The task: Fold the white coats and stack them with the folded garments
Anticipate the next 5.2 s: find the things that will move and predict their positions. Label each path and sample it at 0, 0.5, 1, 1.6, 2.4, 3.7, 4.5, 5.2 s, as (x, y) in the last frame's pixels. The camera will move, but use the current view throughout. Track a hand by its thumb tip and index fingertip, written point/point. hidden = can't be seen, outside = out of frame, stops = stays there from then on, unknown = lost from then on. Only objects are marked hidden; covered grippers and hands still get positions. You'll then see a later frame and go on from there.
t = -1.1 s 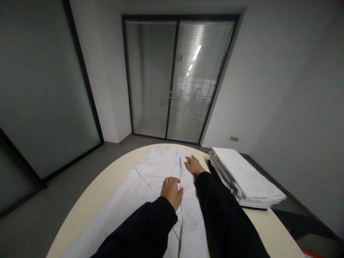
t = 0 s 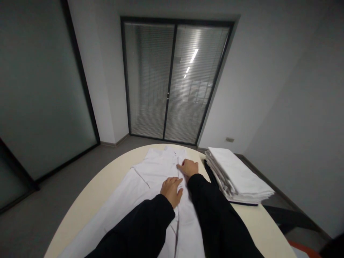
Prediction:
white coat: (160, 192) (160, 191) (159, 192) (159, 193) (159, 200) (159, 225) (160, 227) (160, 229)
left hand: (181, 189)/(184, 180) (179, 189)/(182, 179) (179, 189)/(180, 181) (179, 190)/(181, 181) (178, 195)/(178, 186) outside outside outside
right hand: (179, 164)/(184, 165) (178, 160)/(179, 160) (180, 163)/(182, 159) (181, 166)/(182, 161) (182, 199)/(181, 185) (186, 230)/(182, 207) (180, 235)/(181, 208) (184, 220)/(182, 201)

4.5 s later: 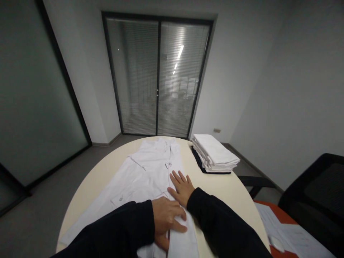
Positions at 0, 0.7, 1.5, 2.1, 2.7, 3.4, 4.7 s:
left hand: (173, 251)/(187, 232) outside/(199, 228) (192, 250)/(193, 239) (191, 240)/(192, 237) (189, 245)/(185, 240) (172, 201)/(168, 191) outside/(185, 243)
right hand: (169, 188)/(170, 175) (172, 180)/(170, 170) (171, 183)/(171, 174) (174, 177)/(170, 172) (168, 180)/(166, 174) (170, 170)/(167, 167) (167, 184)/(161, 177)

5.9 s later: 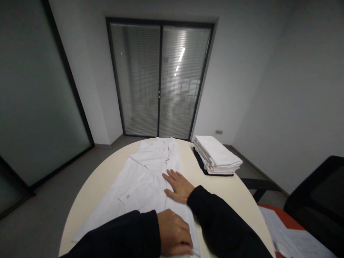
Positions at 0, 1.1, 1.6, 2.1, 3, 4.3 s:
white coat: (155, 186) (153, 180) (153, 182) (156, 186) (159, 186) (162, 186)
left hand: (193, 252)/(191, 248) (190, 243)/(200, 223) (190, 244)/(201, 227) (197, 252)/(204, 233) (137, 161)/(135, 161) (161, 163)/(162, 154)
right hand: (166, 192)/(163, 175) (169, 167)/(167, 158) (168, 168)/(166, 159) (166, 176)/(170, 164) (172, 180)/(175, 167) unknown

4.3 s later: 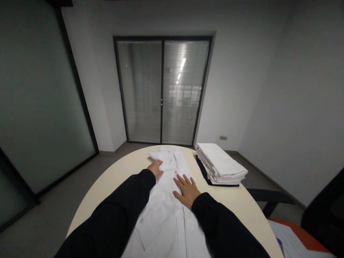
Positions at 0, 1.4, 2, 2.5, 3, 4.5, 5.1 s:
white coat: (163, 197) (163, 198) (166, 198) (169, 197) (170, 196) (170, 190) (173, 193)
left hand: (162, 173)/(163, 163) (159, 180)/(165, 175) (161, 174)/(163, 173) (165, 176)/(167, 173) (164, 179)/(166, 171) (148, 157)/(153, 157) (157, 153)/(157, 152)

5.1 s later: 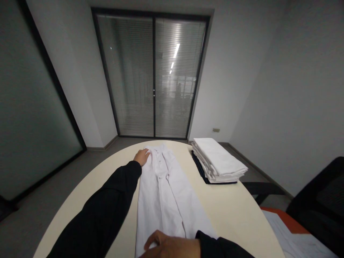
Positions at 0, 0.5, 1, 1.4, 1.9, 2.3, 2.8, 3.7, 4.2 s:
white coat: (168, 196) (167, 196) (166, 197) (165, 199) (165, 204) (166, 206) (166, 209) (167, 211) (166, 212)
left hand: (149, 152)/(149, 150) (142, 152)/(142, 151) (138, 150)/(141, 149) (148, 161)/(148, 157) (148, 178)/(154, 176) (152, 179)/(152, 175) (156, 188)/(156, 176) (158, 203)/(163, 186) (159, 209)/(163, 185)

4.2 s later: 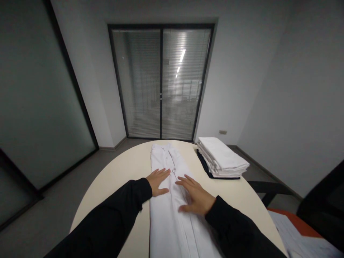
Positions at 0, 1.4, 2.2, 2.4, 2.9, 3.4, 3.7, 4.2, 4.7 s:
left hand: (168, 192)/(172, 173) (173, 214)/(176, 187) (169, 201)/(173, 195) (170, 192)/(175, 184) (172, 178)/(176, 172) (174, 182)/(178, 178) (178, 188)/(181, 186) (178, 188)/(178, 189) (181, 206)/(182, 204)
right hand: (182, 213)/(176, 186) (188, 201)/(181, 200) (186, 205)/(181, 205) (184, 206)/(180, 207) (184, 178)/(179, 172) (180, 173)/(177, 170) (184, 180)/(179, 169) (182, 182)/(177, 174) (182, 182)/(177, 174)

